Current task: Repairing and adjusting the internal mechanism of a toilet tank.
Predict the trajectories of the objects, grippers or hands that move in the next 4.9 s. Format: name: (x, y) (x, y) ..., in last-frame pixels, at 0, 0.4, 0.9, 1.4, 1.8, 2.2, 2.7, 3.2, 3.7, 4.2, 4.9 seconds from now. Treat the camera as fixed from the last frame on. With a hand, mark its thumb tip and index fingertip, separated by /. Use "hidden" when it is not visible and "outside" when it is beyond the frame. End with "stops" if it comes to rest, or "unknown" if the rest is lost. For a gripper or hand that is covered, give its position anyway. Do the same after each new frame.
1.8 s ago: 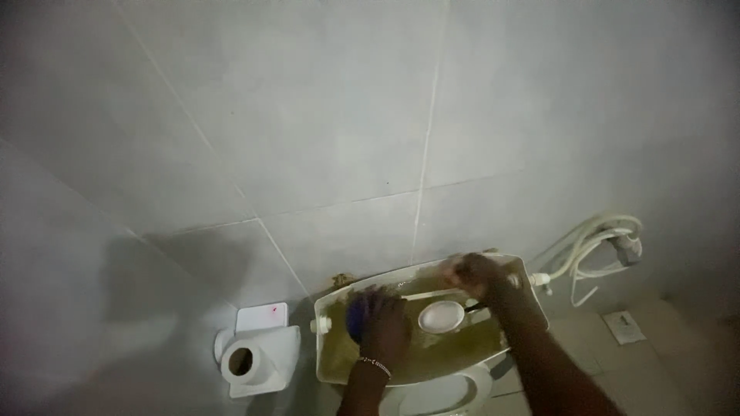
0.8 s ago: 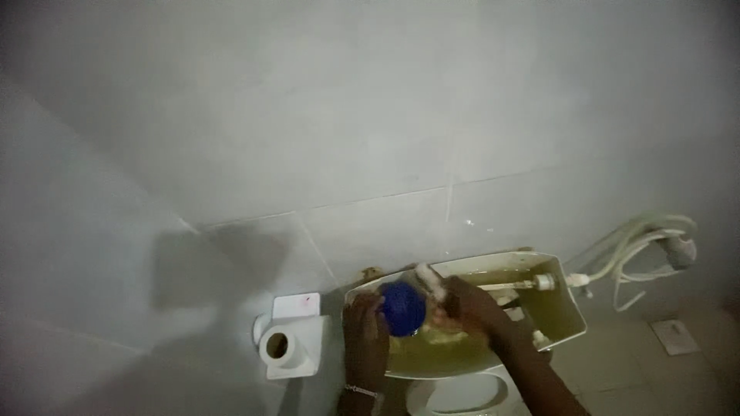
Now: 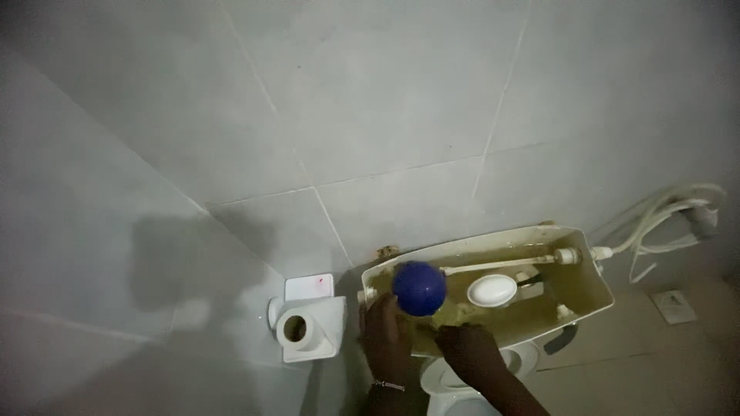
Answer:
small white scrub brush: hidden hidden hidden (527, 296) (514, 286) (495, 291) (491, 294) (525, 288) (484, 307) (491, 308) (502, 309)
left hand: (400, 316)/(393, 295) (412, 310)/(407, 304) (393, 309)/(391, 305) (476, 314)/(470, 296) (484, 307)/(471, 287) (482, 307)/(467, 283) (474, 305)/(446, 280) (474, 311)/(465, 292) (474, 314)/(466, 292) (468, 316)/(462, 292) (465, 313)/(463, 294)
right hand: (449, 341)/(450, 339) (436, 345)/(431, 344) (502, 328)/(513, 328) (535, 325)/(525, 299) (511, 306)/(519, 292) (507, 299)/(500, 283) (498, 309)/(490, 291) (518, 302)/(512, 279) (489, 308)/(493, 308) (486, 301)/(500, 298) (515, 318)/(512, 317)

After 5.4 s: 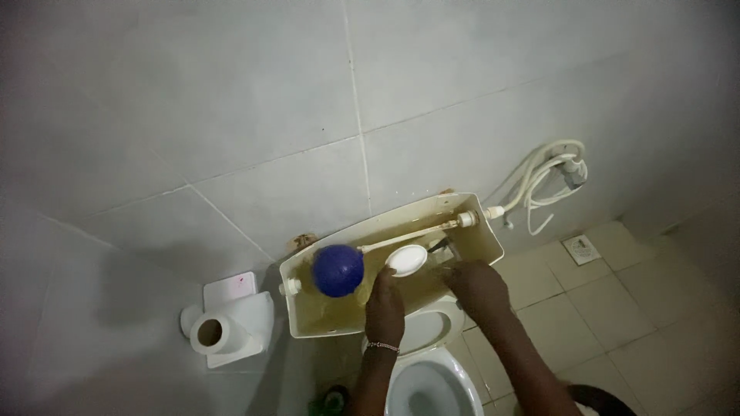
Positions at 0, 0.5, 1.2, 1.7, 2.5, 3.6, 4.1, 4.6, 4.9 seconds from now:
small white scrub brush: (446, 272) hidden hidden hidden hidden hidden hidden (425, 248) (428, 253)
right hand: (447, 277)/(446, 276) (424, 272)/(432, 266) (424, 272)/(426, 270) (422, 265)/(426, 262) (426, 267)/(430, 265) (432, 281)/(433, 278) (418, 287)/(424, 285) (447, 261)/(444, 253) (427, 260)/(441, 252)

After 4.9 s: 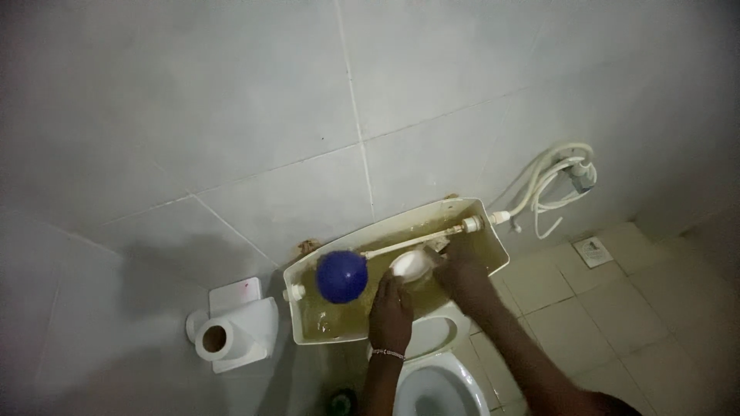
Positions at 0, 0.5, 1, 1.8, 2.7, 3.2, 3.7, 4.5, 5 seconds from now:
small white scrub brush: (431, 257) (423, 278) (428, 270) (484, 217) (482, 229) (480, 200) (483, 225) (487, 220) (487, 214)
left hand: (403, 289)/(396, 277) (405, 288)/(396, 273) (406, 288)/(400, 294) (409, 281)/(403, 291) stops
right hand: (430, 263)/(445, 255) (434, 290)/(419, 269) (452, 272)/(444, 262) (496, 239)/(486, 221) (491, 235)/(484, 226) (486, 205)/(486, 197) (492, 227)/(487, 220) (494, 232)/(483, 225) (488, 232)/(488, 215)

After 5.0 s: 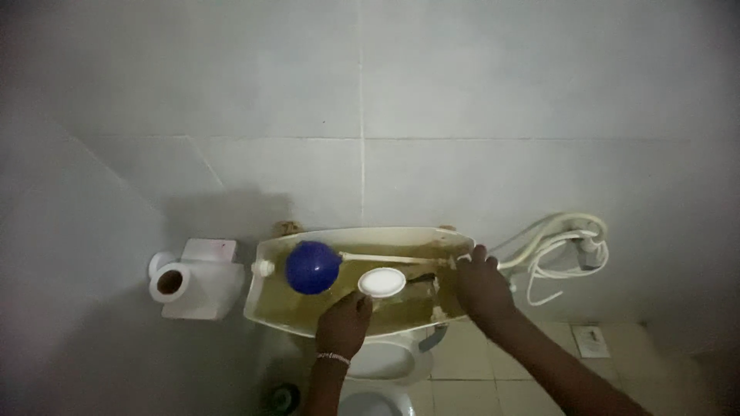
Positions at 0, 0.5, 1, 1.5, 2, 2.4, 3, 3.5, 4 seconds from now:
small white scrub brush: (464, 259) (457, 263) (435, 281) (376, 304) (369, 303) (428, 275) (435, 284) (435, 293) (432, 291)
left hand: (367, 299)/(361, 305) (368, 299)/(360, 305) (366, 299)/(360, 298) (361, 303)/(351, 287) (353, 309)/(355, 304) (415, 295)/(412, 280) (411, 285)/(409, 279) (414, 285)/(413, 275) (423, 300)/(420, 271)
right hand: (459, 277)/(465, 261) (449, 287)/(461, 270) (451, 292)/(454, 281) (397, 305)/(399, 302) (383, 310)/(382, 306) (435, 295)/(436, 281) (440, 300)/(443, 296) (443, 293)/(444, 295) (441, 290)/(441, 292)

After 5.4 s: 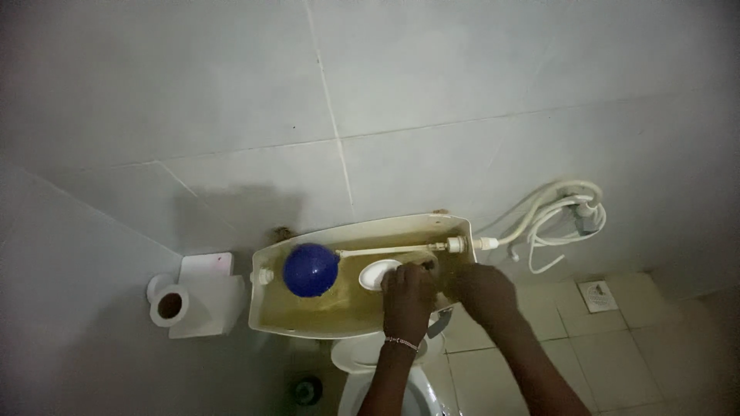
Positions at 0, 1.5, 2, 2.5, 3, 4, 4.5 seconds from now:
small white scrub brush: (450, 283) (456, 285) (434, 259) (436, 265) (450, 277) (442, 229) (392, 217)
right hand: (449, 283)/(453, 281) (471, 286)/(475, 286) (438, 270)/(439, 257) (452, 282)/(453, 270) (447, 283)/(450, 262) (453, 234)/(443, 220) (423, 231)/(405, 217)

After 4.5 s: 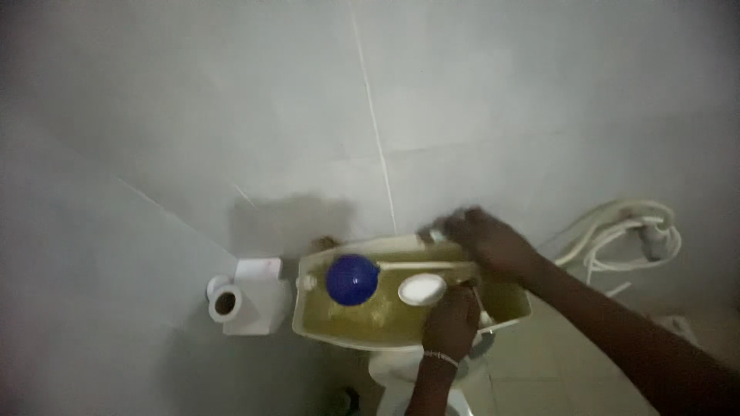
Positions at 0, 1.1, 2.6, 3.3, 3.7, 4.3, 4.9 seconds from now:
small white scrub brush: (430, 232) (429, 244) (411, 270) (383, 319) (370, 342) (365, 340) (361, 338)
left hand: (465, 296)/(459, 292) (431, 246)/(417, 231) (411, 280)/(391, 263) (346, 345)/(346, 342) (351, 364)/(349, 351) (349, 360)/(346, 349) (362, 354)/(350, 326)
right hand: (460, 248)/(443, 234) (440, 340)/(445, 315) (443, 345)/(442, 331) (412, 338)/(416, 336) (370, 344)/(372, 340) (420, 331)/(416, 329) (379, 348)/(375, 344)

